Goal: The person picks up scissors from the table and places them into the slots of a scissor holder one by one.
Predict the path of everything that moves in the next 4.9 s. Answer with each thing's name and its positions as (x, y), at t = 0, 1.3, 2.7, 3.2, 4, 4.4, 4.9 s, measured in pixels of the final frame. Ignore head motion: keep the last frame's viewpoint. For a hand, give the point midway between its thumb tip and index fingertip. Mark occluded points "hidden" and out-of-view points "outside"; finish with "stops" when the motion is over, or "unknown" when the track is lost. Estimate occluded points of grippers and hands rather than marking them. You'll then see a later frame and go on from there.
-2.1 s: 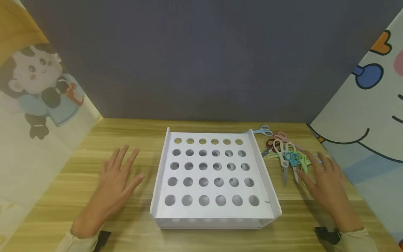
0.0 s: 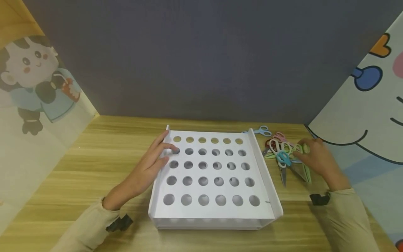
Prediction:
light green scissors: (304, 158) (267, 119) (240, 138) stops
left hand: (173, 155) (172, 167) stops
right hand: (300, 149) (271, 118) (242, 137) (261, 127) (275, 139) (278, 152) (279, 157)

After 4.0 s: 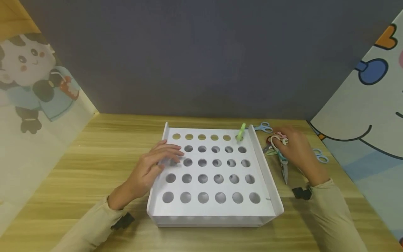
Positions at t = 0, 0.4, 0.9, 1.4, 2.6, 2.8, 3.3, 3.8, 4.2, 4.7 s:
teal scissors: (283, 160) (284, 150) (283, 152) (283, 152) (282, 136) (276, 135) (274, 126) (267, 115) (240, 112) (225, 116)
right hand: (277, 136) (280, 148) (280, 154) (281, 153) (278, 136) (275, 135) (274, 127) (269, 117) (242, 114) (225, 119)

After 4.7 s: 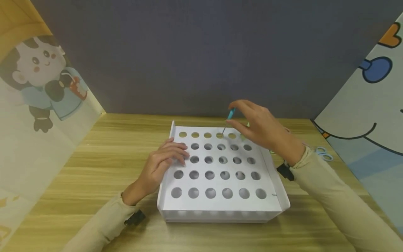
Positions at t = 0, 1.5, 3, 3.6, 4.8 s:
teal scissors: (231, 115) (223, 130) stops
right hand: (231, 118) (222, 132) (250, 124) (273, 121) (282, 136)

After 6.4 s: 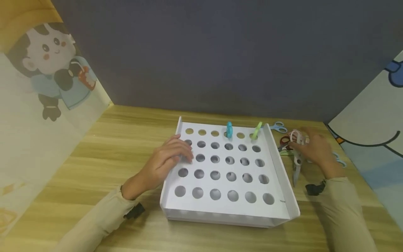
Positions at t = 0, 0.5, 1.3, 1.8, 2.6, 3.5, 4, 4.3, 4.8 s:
large white scissors: (298, 154) (297, 147) (301, 132) (302, 124) (279, 93) (213, 96) (201, 106) (199, 114) (199, 119)
left hand: (184, 159) (185, 159) (184, 160) (185, 160) (188, 165) (183, 172) stops
right hand: (299, 135) (302, 129) (311, 118) (313, 107) (304, 75) (225, 83) (204, 94) (198, 105) (197, 113)

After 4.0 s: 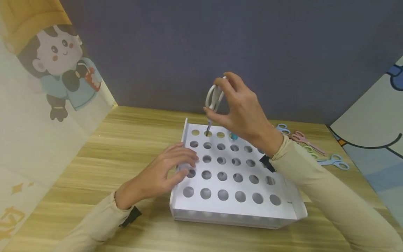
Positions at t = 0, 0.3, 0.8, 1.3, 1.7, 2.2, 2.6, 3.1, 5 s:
large white scissors: (212, 109) (208, 116) (207, 121) stops
right hand: (213, 96) (206, 106) (204, 114) (217, 109) (250, 104) (284, 105) (305, 115) (331, 125) unknown

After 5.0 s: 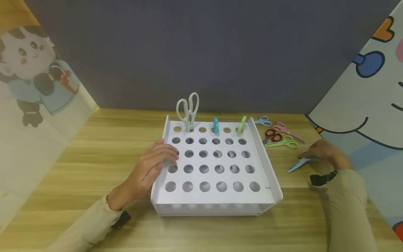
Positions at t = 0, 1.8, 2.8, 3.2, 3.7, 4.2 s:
light blue scissors with blue blades: hidden hidden (287, 133) (290, 125) (287, 123) (261, 139)

